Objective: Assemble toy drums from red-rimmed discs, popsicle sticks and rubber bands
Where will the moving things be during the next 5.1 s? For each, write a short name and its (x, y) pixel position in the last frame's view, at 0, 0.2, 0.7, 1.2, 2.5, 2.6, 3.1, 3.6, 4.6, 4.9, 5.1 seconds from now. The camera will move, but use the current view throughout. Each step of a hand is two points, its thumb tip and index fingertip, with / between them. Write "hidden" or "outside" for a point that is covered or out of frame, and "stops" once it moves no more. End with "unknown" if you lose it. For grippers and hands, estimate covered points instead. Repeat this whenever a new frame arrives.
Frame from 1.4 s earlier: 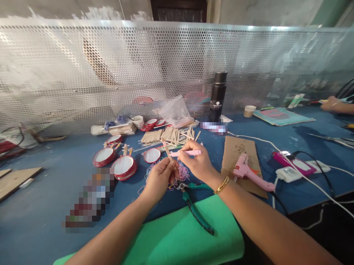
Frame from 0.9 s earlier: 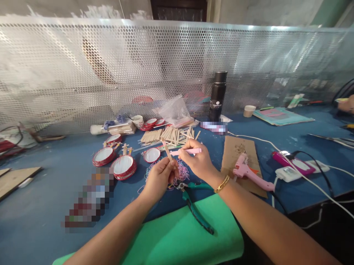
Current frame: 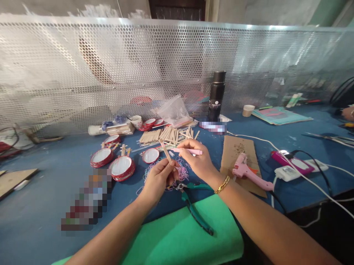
right hand: (179, 150)/(179, 152) (179, 150)/(178, 152) (183, 146)/(185, 154) stops

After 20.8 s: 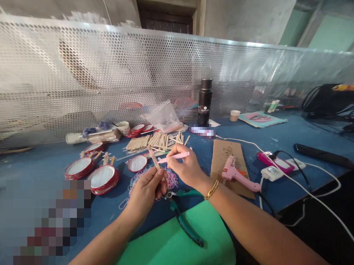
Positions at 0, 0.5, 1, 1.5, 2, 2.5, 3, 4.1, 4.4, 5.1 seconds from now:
pink marker pen: (174, 158) (173, 156) (175, 155) (176, 151) (177, 151) (180, 150) (176, 158) (175, 159) (173, 160) (173, 161)
left hand: (167, 168)/(166, 182) (168, 168)/(166, 179) (165, 166)/(165, 178) (167, 167)/(167, 177) (165, 164)/(165, 170) (169, 163)/(168, 171) (170, 170)/(169, 175) (169, 170)/(169, 178) stops
right hand: (169, 159)/(171, 161) (168, 159)/(171, 162) (170, 156)/(172, 159) (169, 151)/(170, 153) (171, 150)/(172, 151) (174, 148)/(176, 151) (170, 155)/(174, 161) (170, 155)/(175, 161) (168, 156)/(174, 164) (167, 158)/(172, 165)

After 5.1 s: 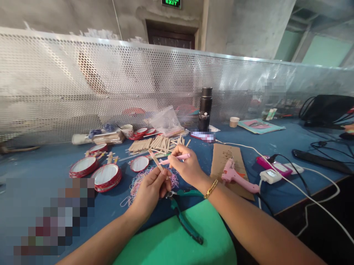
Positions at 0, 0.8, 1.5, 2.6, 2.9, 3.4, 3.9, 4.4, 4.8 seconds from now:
pink marker pen: (175, 159) (178, 156) (175, 158) (175, 158) (178, 155) (174, 153) (175, 143) (174, 154) (175, 152)
right hand: (170, 156)/(174, 163) (173, 153)/(177, 159) (171, 155)/(175, 161) (171, 155)/(175, 161) (172, 152)/(174, 157) (168, 151)/(169, 154) (166, 140)/(168, 145) (166, 152)/(172, 159) (168, 150)/(174, 157)

